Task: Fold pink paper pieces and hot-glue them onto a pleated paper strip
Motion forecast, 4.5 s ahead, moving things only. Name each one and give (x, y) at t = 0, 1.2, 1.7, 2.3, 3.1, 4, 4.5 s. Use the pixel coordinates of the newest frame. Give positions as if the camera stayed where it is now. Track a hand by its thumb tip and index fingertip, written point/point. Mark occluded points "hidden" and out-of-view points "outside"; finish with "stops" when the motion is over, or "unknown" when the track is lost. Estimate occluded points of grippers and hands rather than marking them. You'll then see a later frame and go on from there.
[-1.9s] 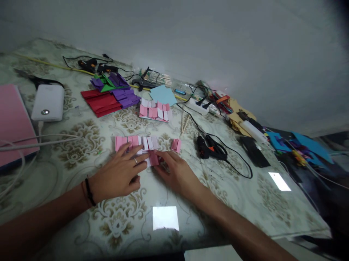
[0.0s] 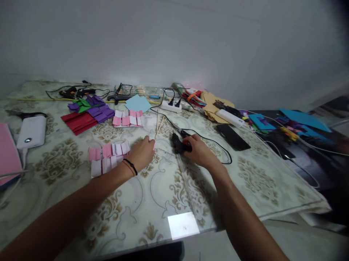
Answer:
folded pink paper piece: hidden (157, 148) (159, 149) (159, 150) (159, 150) (164, 158) (162, 159)
black hot glue gun: (179, 145) (186, 143) (180, 152) (178, 153) (182, 149) (180, 147) (177, 142)
left hand: (151, 150)/(153, 148) (152, 148)/(152, 150) (154, 149)/(154, 151) (156, 149)/(156, 150) (154, 149)/(155, 150) (155, 156)/(164, 155) (159, 155)/(164, 156)
right hand: (185, 151)/(182, 142) (180, 148)/(179, 149) (174, 157)/(176, 157) (171, 158)/(174, 159) (176, 153)/(177, 155) (189, 150)/(181, 143) (164, 157)/(162, 156)

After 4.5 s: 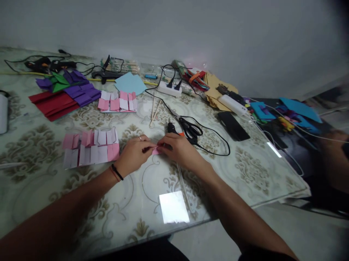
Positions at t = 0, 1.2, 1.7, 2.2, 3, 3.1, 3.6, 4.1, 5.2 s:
folded pink paper piece: (155, 150) (154, 148) (155, 152) (155, 151) (152, 148) (153, 148) (153, 148) (152, 148) (144, 173)
black hot glue gun: (173, 130) (173, 130) (173, 130) (176, 137) (193, 125) (193, 125) (188, 128) (173, 137) (175, 138)
left hand: (152, 147)/(158, 147) (150, 145)/(154, 147) (156, 155)/(159, 148) (151, 156)/(156, 150) (149, 147)/(153, 145) (148, 146)/(153, 145) (148, 144)/(154, 145) (147, 149)/(155, 146) (141, 170)/(145, 168)
right hand: (158, 148)/(156, 147) (156, 149)/(158, 150) (185, 133)/(186, 131) (182, 144)/(178, 135) (184, 130)/(185, 131) (184, 130)/(185, 132) (181, 133)/(183, 133) (181, 142)/(176, 133) (147, 169)/(150, 171)

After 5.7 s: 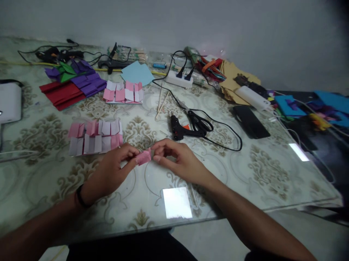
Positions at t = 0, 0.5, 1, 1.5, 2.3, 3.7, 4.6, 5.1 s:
folded pink paper piece: (143, 157) (147, 163) (146, 166) (145, 160) (147, 161) (145, 166) (147, 161) (150, 162)
left hand: (141, 157)/(140, 159) (144, 165)/(147, 165) (144, 164)/(144, 167) (141, 160)/(144, 159) (139, 161)/(139, 165) (142, 163)/(144, 163) (137, 158)/(146, 161) (142, 169)/(147, 165)
right hand: (152, 158)/(150, 152) (149, 172)/(147, 158) (153, 170)/(147, 161) (150, 163)/(149, 161) (152, 157)/(153, 158) (149, 163)/(152, 165) (154, 155)/(156, 159) (153, 154)/(155, 156)

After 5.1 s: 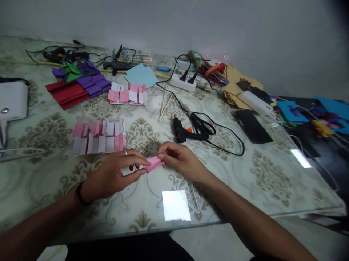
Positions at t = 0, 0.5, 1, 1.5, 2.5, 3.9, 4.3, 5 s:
folded pink paper piece: (154, 163) (153, 162) (148, 159) (150, 166) (149, 167) (149, 166) (150, 172) (153, 176)
left hand: (146, 170)/(150, 166) (145, 166)/(148, 166) (141, 158)/(144, 163) (146, 166)/(144, 171) (145, 166)/(147, 168) (143, 163)/(145, 164) (146, 170)/(147, 167) (152, 177)/(148, 180)
right hand: (156, 156)/(158, 158) (157, 153)/(156, 154) (153, 161)/(152, 153) (154, 160)/(152, 162) (151, 163)/(151, 161) (155, 159)/(152, 160) (156, 167)/(153, 168) (166, 157)/(159, 158)

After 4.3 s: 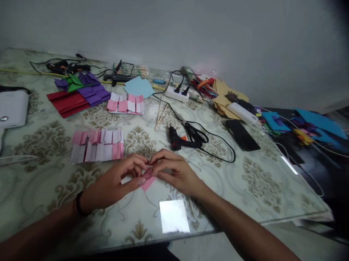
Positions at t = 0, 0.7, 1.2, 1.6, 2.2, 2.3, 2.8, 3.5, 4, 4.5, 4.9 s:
folded pink paper piece: (147, 179) (150, 184) (136, 168) (118, 160) (101, 155) (101, 158) (102, 158) (104, 160) (100, 158) (103, 157) (100, 159)
black-handled scissors: (193, 133) (193, 133) (192, 132) (218, 117) (133, 167) (134, 169) (130, 178) stops
left hand: (143, 177)/(145, 175) (149, 184)/(145, 188) (138, 164)/(136, 171) (122, 160)/(121, 168) (105, 151)/(105, 162) (107, 151)/(103, 163) (109, 152)/(99, 167) (107, 152)/(99, 167) (104, 150)/(92, 163) (106, 149)/(101, 162) (105, 151)/(96, 165)
right hand: (153, 174)/(150, 176) (163, 165)/(156, 165) (193, 138)/(196, 132) (214, 121)/(219, 116) (145, 198)/(132, 162) (146, 199)/(132, 168) (133, 200)/(128, 172) (132, 195)/(128, 174) stops

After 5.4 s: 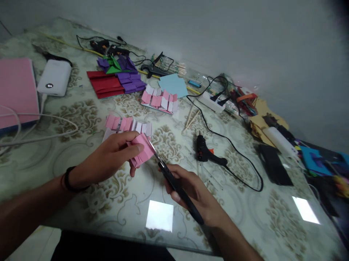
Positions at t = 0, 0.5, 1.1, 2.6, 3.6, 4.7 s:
folded pink paper piece: (141, 151) (142, 153) (142, 152) hidden (149, 152) (153, 159)
black-handled scissors: (168, 175) (170, 176) (168, 175) (164, 188) (173, 153) (181, 147)
right hand: (169, 192)/(159, 172) (173, 196)/(159, 174) (167, 194)/(157, 173) (162, 212)/(160, 185) (178, 156)/(175, 149) (163, 163)/(164, 158)

